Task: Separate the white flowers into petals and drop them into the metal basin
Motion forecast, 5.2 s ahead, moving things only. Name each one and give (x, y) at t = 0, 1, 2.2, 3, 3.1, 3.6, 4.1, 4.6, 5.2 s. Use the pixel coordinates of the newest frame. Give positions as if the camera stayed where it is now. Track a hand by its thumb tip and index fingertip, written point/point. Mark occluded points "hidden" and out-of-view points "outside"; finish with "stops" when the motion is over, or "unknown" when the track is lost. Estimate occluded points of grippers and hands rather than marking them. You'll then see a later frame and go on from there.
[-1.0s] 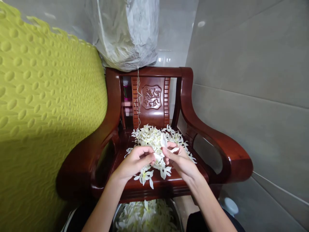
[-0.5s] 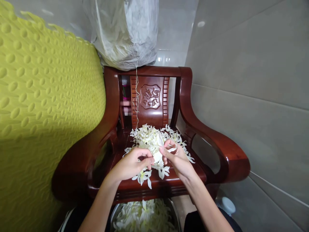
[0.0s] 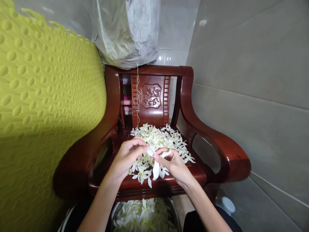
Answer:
white flower: (154, 157) (151, 168) (175, 144) (169, 148) (166, 151) (161, 158) (125, 196) hidden hidden
left hand: (149, 148)/(148, 152) (157, 157)/(156, 159) (160, 148)/(162, 160) (162, 152)/(163, 154) (156, 146)/(157, 153) (152, 147)/(151, 154) (144, 162)/(139, 157) (133, 162)/(129, 154) (142, 162)/(137, 155)
right hand: (153, 158)/(153, 159) (149, 167)/(151, 174) (175, 144)/(173, 151) (170, 147)/(170, 156) (167, 150)/(168, 157) (166, 156)/(162, 159) (158, 166)/(159, 163) (155, 167)/(156, 162) (158, 150)/(160, 153)

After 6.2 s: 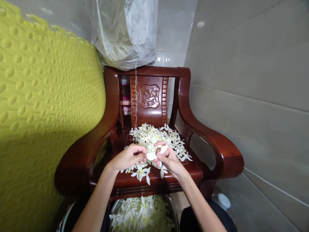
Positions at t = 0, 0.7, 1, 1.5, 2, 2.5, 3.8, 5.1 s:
white flower: (154, 153) (152, 165) (152, 167) (151, 161) (145, 150) (141, 149) (144, 140) (152, 147)
left hand: (150, 154)/(146, 162) (150, 157)/(151, 156) (154, 157)/(153, 159) (151, 151)/(149, 155) (156, 154)/(154, 148) (146, 147)/(145, 150) (146, 141)/(145, 141) (148, 144)/(149, 147)
right hand: (156, 154)/(154, 150) (152, 166)/(151, 167) (149, 166)/(147, 170) (149, 159)/(144, 165) (149, 150)/(150, 147) (149, 149)/(151, 143) (150, 144)/(149, 143) (153, 143)/(151, 145)

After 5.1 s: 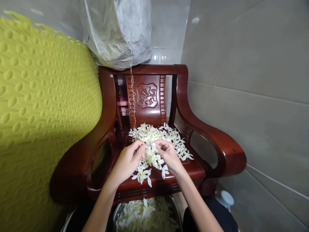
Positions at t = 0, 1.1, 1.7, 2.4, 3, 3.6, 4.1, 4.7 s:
white flower: (151, 150) (144, 156) (152, 147) (143, 154) (152, 155) (152, 162) (156, 164) (156, 195)
left hand: (147, 147)/(148, 149) (145, 149)/(140, 159) (148, 150)/(148, 158) (141, 154)/(145, 154) (150, 155)/(145, 167) (145, 157)/(139, 165) (146, 153)/(148, 156) (147, 160)/(144, 174)
right hand: (152, 146)/(150, 147) (146, 160)/(147, 166) (153, 147)/(152, 156) (147, 158)/(145, 162) (151, 156)/(150, 162) (153, 165)/(153, 181) (152, 163)/(150, 176) (152, 191)/(152, 202)

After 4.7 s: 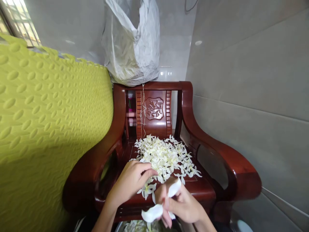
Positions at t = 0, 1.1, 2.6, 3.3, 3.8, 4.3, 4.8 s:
white flower: (163, 204) (170, 176) (161, 163) (157, 165) (144, 171) (144, 168) (151, 171)
left hand: (155, 171)/(151, 184) (165, 192)/(159, 210) (154, 159)/(155, 157) (153, 172)/(141, 177) (145, 160)/(142, 167) (142, 153)/(139, 159) (151, 161)/(145, 174)
right hand: (160, 198)/(159, 210) (163, 177)/(160, 175) (162, 163)/(162, 166) (157, 165)/(162, 176) (146, 167)/(141, 175) (149, 167)/(151, 178) (151, 168)/(152, 180)

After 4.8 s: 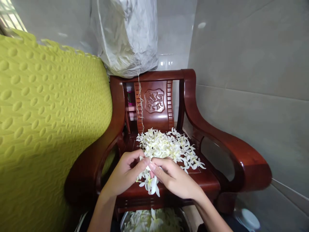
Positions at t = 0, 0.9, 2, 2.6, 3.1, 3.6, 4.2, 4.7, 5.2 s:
white flower: (150, 169) (147, 168) (152, 154) (149, 162) (155, 162) (138, 147) (142, 150) (150, 157) (145, 159)
left hand: (149, 158)/(144, 172) (146, 154)/(145, 165) (148, 150)/(149, 154) (154, 160)/(154, 166) (157, 160)/(157, 171) (141, 144)/(149, 144) (145, 147)/(148, 152) (153, 156)/(154, 162) (148, 161)/(148, 157)
right hand: (150, 165)/(152, 178) (150, 174)/(145, 178) (157, 156)/(153, 155) (156, 162)/(153, 164) (163, 161)/(167, 165) (168, 147)/(167, 147) (152, 160)/(151, 168) (152, 166)/(154, 176) (156, 163)/(150, 168)

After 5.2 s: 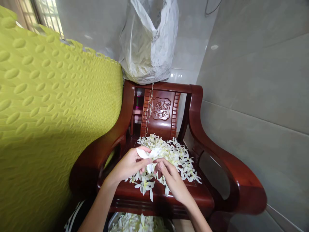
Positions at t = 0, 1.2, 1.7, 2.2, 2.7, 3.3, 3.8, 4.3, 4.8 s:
white flower: (150, 158) (160, 159) (161, 162) (157, 162) (158, 161) (164, 163) (161, 159) (162, 160) (161, 196)
left hand: (153, 160)/(152, 156) (155, 154)/(158, 147) (159, 160)/(159, 160) (156, 155)/(153, 153) (155, 150)/(149, 151) (163, 159)/(157, 158) (154, 156)/(154, 157) (155, 159)/(156, 162) (162, 192)/(165, 182)
right hand: (159, 163)/(153, 167) (166, 162)/(164, 160) (164, 164)/(164, 160) (158, 165)/(157, 163) (160, 160)/(159, 163) (162, 163)/(160, 165) (161, 160)/(161, 165) (163, 160)/(167, 167) (208, 200)/(211, 222)

